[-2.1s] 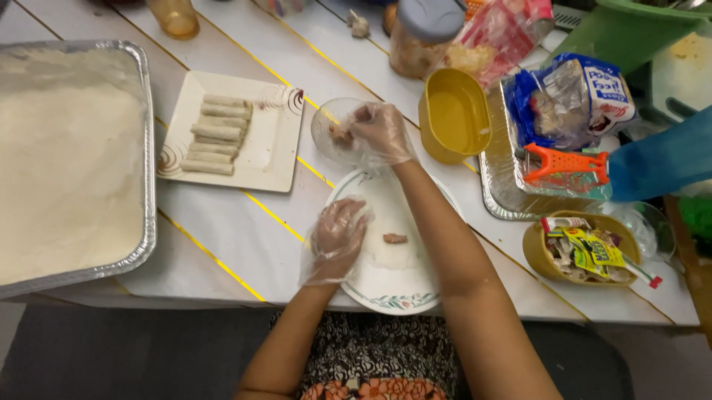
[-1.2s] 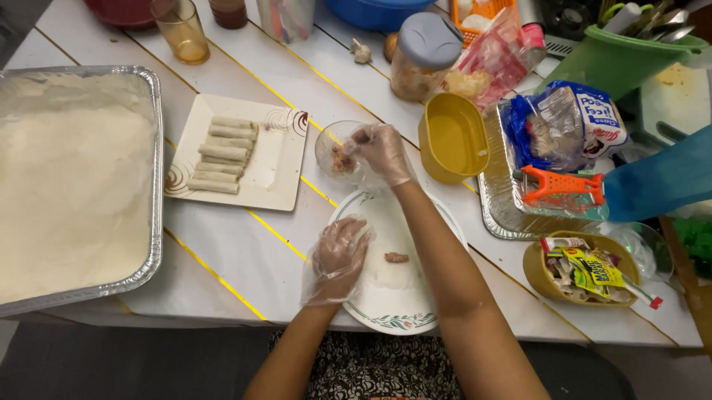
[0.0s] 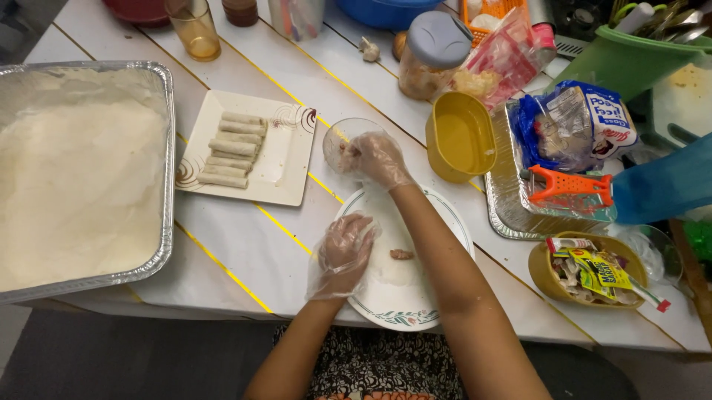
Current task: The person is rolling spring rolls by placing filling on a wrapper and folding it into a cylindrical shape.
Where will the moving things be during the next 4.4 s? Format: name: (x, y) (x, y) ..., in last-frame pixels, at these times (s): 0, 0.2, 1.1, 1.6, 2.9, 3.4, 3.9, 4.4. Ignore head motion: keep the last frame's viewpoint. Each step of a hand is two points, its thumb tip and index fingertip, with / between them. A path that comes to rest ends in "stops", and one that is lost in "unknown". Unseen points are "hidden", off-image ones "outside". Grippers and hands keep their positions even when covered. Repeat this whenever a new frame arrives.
small log of pink meat filling: (402, 254) (402, 254) (402, 254) (402, 254) (414, 263) (415, 263) (415, 264) (406, 265)
left hand: (376, 233)/(373, 225) (377, 235)/(374, 226) (374, 233)/(371, 225) (367, 236)/(367, 224) (394, 266)/(392, 271) (403, 278)/(401, 268) (409, 279)/(403, 272) (396, 274)/(389, 270)
right hand: (344, 163)/(348, 158) (349, 153)/(353, 151) (345, 152)/(350, 146) (408, 187)/(404, 187) (423, 268)/(422, 259) (427, 273)/(424, 258) stops

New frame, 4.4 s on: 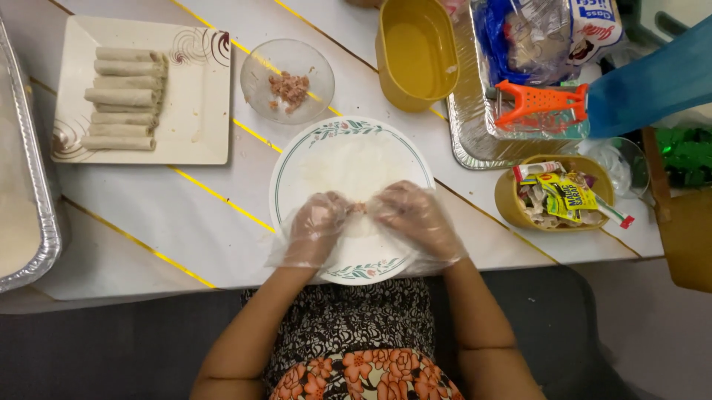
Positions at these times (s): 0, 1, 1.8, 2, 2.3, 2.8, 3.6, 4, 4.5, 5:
left hand: (353, 218)/(345, 214) (360, 210)/(352, 214) (350, 212)/(345, 213) (360, 219)/(353, 215) (348, 194)/(347, 202) (352, 212)/(345, 212) (351, 214)/(340, 214) (366, 217)/(354, 217) (364, 222)/(354, 216) (364, 214)/(354, 206)

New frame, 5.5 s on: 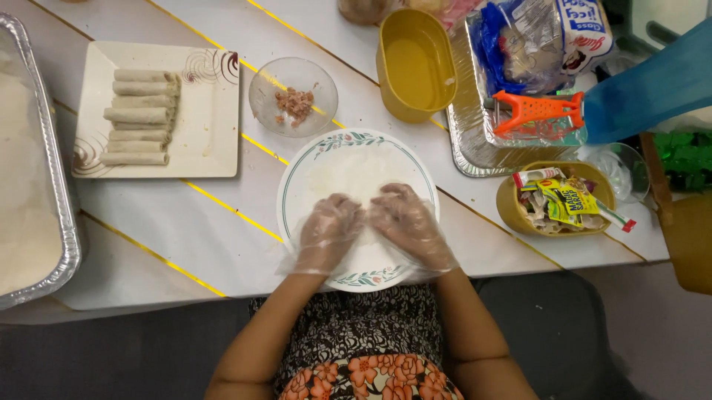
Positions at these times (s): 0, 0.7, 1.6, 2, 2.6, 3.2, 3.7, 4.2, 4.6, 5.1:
thin white spring roll wrapper: (360, 187) (360, 187) (425, 234) (408, 206) (355, 197) stops
left hand: (361, 218)/(357, 213) (295, 192)/(288, 185) (386, 229)/(392, 230) (389, 215)/(397, 214) (332, 237)/(343, 218) (354, 241)/(343, 243) (366, 237)/(362, 242) (357, 250)/(362, 252) (338, 285)/(359, 251) (340, 252)/(335, 243)
right hand: (368, 221)/(368, 204) (362, 219)/(363, 205) (429, 242)/(432, 229) (412, 227)/(418, 193) (368, 218)/(363, 204) (364, 188)/(355, 165) (354, 198)/(351, 156) (364, 201)/(355, 162) (361, 198)/(358, 164) (361, 195)/(356, 159)

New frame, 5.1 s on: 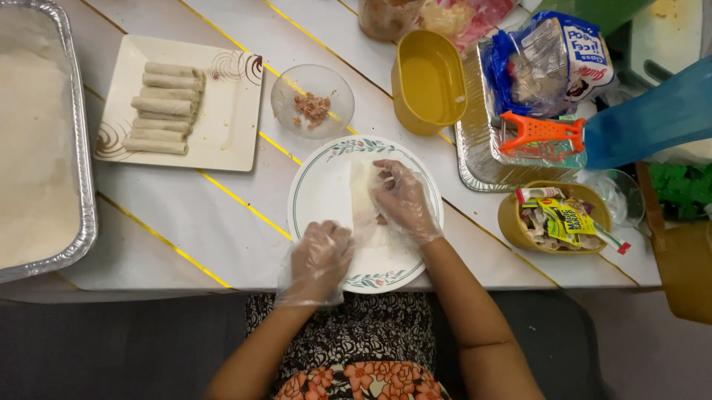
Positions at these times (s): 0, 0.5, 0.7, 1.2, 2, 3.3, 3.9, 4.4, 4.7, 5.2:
thin white spring roll wrapper: (365, 203) (364, 203) (362, 204) (363, 208) (367, 206) (371, 218) (378, 203) stops
left hand: (347, 255)/(344, 245) (368, 254)/(351, 251) (365, 246)/(351, 232) (364, 253)/(346, 246) (361, 254)/(361, 252) (347, 233)/(359, 220) (342, 235)/(355, 224) (337, 266)/(368, 241) (354, 263)/(359, 259) (346, 247)/(357, 237)
right hand: (374, 199)/(372, 165) (364, 180)/(362, 150) (356, 179)/(355, 150) (354, 182)/(350, 154) (373, 182)/(368, 159) (373, 204)/(351, 190) (431, 111)/(418, 103) (410, 163)/(396, 157) (374, 218)/(351, 194) (386, 219)/(365, 192)

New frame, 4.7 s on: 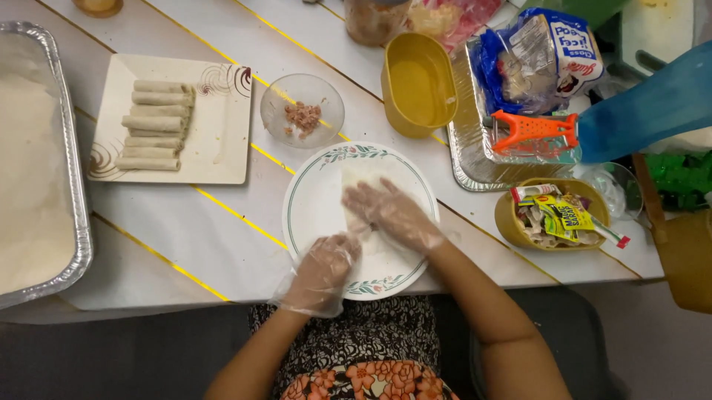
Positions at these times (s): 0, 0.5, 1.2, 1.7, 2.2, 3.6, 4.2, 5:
thin white spring roll wrapper: (367, 213) (366, 213) (380, 215) (382, 214) (383, 214) (363, 209) stops
left hand: (348, 271)/(353, 267) (338, 257)/(349, 246) (393, 169)/(398, 170) (384, 170)/(390, 167) (390, 172)/(392, 173) (350, 172)/(354, 151) (344, 184)/(352, 180) (340, 234)/(358, 223)
right hand: (365, 226)/(341, 203) (377, 227)/(355, 199) (445, 183)/(442, 166) (445, 184)/(439, 167) (442, 185)/(434, 169) (368, 231)/(361, 221) (370, 245)/(358, 219) (383, 217)/(366, 189)

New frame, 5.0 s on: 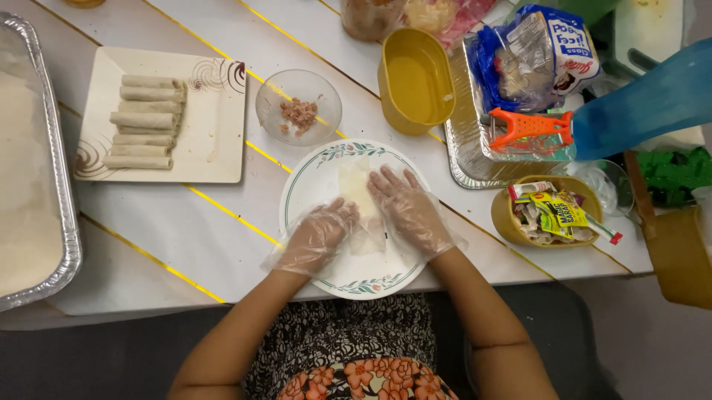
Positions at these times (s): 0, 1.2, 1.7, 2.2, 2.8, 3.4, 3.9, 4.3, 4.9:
left hand: (338, 232)/(356, 220) (343, 231)/(357, 229) (315, 207)/(327, 193) (343, 227)/(350, 203) (326, 238)/(349, 214) (333, 247)/(343, 237) (347, 242)/(349, 245) (340, 240)/(342, 248) (339, 254)/(342, 252)
right hand: (381, 214)/(364, 186) (418, 107)/(416, 115) (358, 198)/(333, 180) (377, 207)/(355, 191) (386, 219)/(362, 207) (389, 226)/(370, 217) (384, 243)/(366, 232) (386, 247)/(371, 230) (388, 245)/(374, 235)

